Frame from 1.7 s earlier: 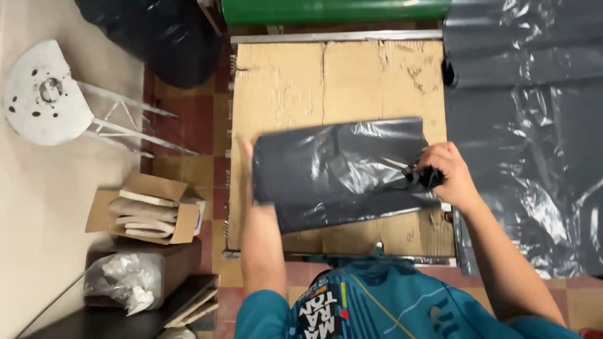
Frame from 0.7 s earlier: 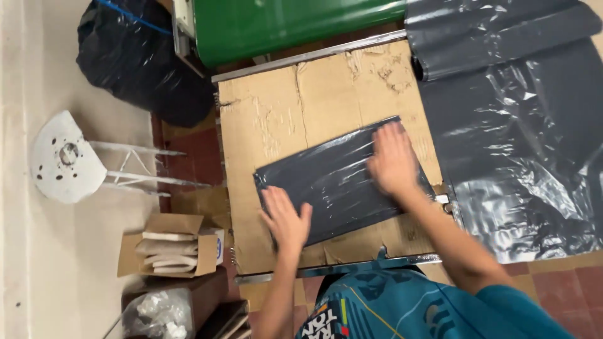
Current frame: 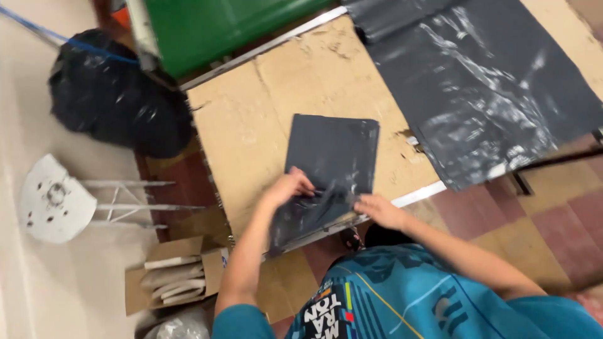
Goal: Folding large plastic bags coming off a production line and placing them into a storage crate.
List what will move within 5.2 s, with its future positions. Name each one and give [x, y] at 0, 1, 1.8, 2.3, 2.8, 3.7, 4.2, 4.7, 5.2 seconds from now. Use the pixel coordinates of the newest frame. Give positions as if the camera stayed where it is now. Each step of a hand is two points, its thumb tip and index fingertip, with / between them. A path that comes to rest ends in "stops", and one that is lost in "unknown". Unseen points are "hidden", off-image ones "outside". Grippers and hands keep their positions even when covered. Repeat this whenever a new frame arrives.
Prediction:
black plastic bag: [328, 174] [310, 169] stops
black plastic bag: [476, 85] [476, 85] [443, 28] [545, 126] [452, 80] [452, 68] [463, 108] [477, 107] [478, 108]
left hand: [295, 168]/[314, 186] [421, 153]/[431, 126] [430, 143]/[441, 115] [486, 228]/[463, 217] [386, 46]/[378, 54] [433, 41]/[443, 45] [400, 92]/[393, 94] [494, 95]/[473, 72] [460, 170]/[450, 136]
right hand: [355, 207]/[354, 212] [552, 79]/[593, 62] [547, 27]/[541, 26] outside outside outside [552, 85]/[552, 79] [469, 83]/[472, 61] [483, 139]/[486, 103]

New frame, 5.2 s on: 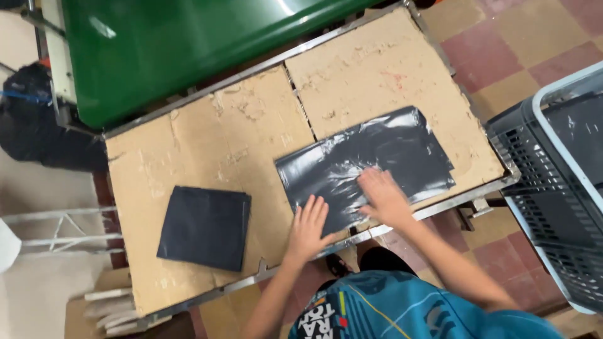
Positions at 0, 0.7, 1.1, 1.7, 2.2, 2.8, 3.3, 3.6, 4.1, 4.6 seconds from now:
black plastic bag: [205, 228] [205, 228] [205, 228] [205, 228] hidden hidden [326, 256] outside hidden hidden
black plastic bag: [366, 171] [365, 177] [365, 175] [340, 193] [208, 226] [209, 230] [331, 246] outside [577, 145] outside
left hand: [336, 237]/[327, 204] [314, 150]/[335, 167] [328, 167]/[312, 168] [285, 230]/[272, 236] [162, 224]/[157, 232] [187, 215]/[173, 211] [290, 242]/[271, 223] [378, 213]/[379, 205] [446, 198]/[444, 196] outside/[573, 169]
right hand: [356, 209]/[357, 176] [394, 210]/[392, 217] [395, 194]/[392, 195] [356, 188]/[360, 176] [236, 228]/[241, 225] [226, 218]/[238, 182] [352, 237]/[344, 215] outside outside outside

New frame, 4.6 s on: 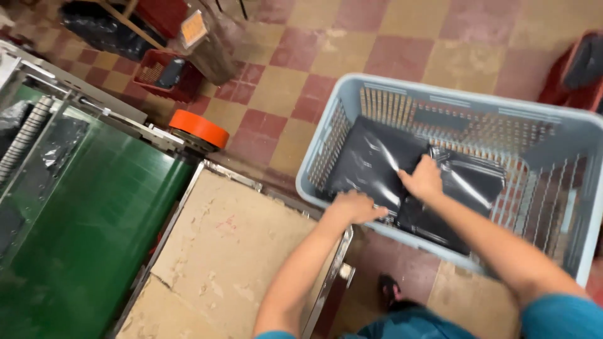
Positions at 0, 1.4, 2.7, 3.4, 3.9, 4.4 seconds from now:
black plastic bag: hidden hidden outside [127, 227] [251, 242] [251, 242]
left hand: [388, 206]/[368, 207] [379, 208]/[359, 208] outside outside outside outside
right hand: [398, 171]/[423, 158] [340, 174]/[345, 141] [166, 258]/[170, 259] [184, 246]/[190, 241] unknown

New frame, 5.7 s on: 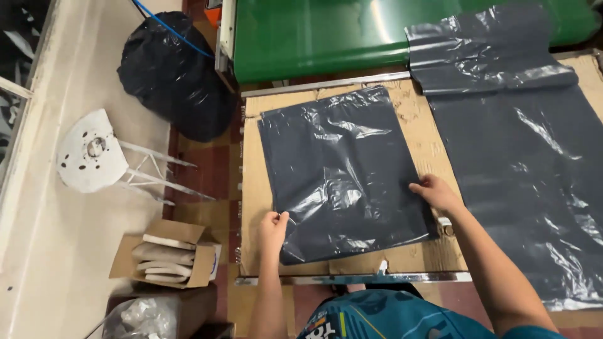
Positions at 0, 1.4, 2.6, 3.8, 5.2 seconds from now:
black plastic bag: [344, 176] [349, 205] [344, 216] [335, 212] [343, 216]
black plastic bag: [518, 155] [518, 155] [518, 155] [518, 155] [569, 258]
left hand: [287, 214]/[281, 218] [270, 182]/[275, 182] [312, 266]/[307, 244] [302, 202]/[293, 202] outside
right hand: [408, 187]/[419, 183] [405, 224]/[400, 218] [369, 228]/[375, 200] [483, 242]/[481, 237] outside

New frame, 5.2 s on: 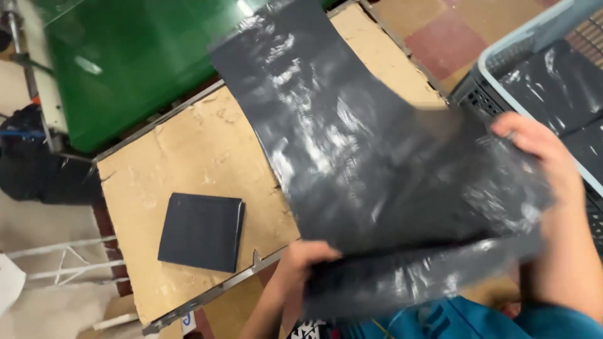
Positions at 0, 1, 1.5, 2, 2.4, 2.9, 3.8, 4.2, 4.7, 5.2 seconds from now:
black plastic bag: [377, 179] [331, 145] [323, 142] [336, 158] [337, 158] [335, 154] [353, 156] [365, 148] [370, 145] [306, 159]
left hand: [334, 261]/[341, 258] [248, 118]/[240, 122] [311, 113]/[302, 105] [287, 141]/[279, 147] [275, 187]/[258, 179] [283, 210]/[288, 205] [365, 187]/[358, 193] [321, 140]/[321, 146] [326, 130]/[311, 133] [221, 205]/[205, 205]
right hand: [509, 140]/[494, 128] [342, 69]/[349, 60] [328, 70]/[340, 62] [373, 107]/[368, 101] [392, 121]/[379, 117] [396, 141]/[386, 133] [362, 203]/[352, 191] [388, 154]/[391, 162] [391, 147]/[394, 158] [313, 170]/[308, 156]

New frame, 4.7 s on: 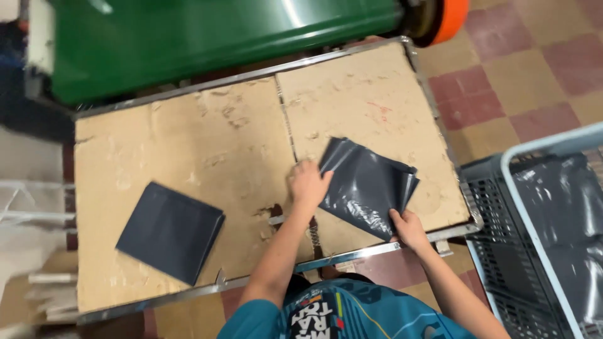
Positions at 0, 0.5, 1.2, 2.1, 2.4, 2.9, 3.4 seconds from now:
black plastic bag: [171, 233] [171, 233] hidden [451, 254] hidden hidden hidden
black plastic bag: [367, 188] [265, 207] [175, 225] [455, 247] outside [566, 287] [576, 286]
left hand: [332, 172]/[315, 168] [201, 243]/[184, 235] [141, 206]/[130, 205] [437, 226]/[430, 173] [597, 262]/[592, 244] [512, 258]/[504, 251] [541, 316]/[509, 286]
right hand: [391, 210]/[390, 221] [306, 210]/[305, 192] [199, 236]/[210, 229] [474, 263]/[475, 258] outside [602, 308]/[592, 323] outside

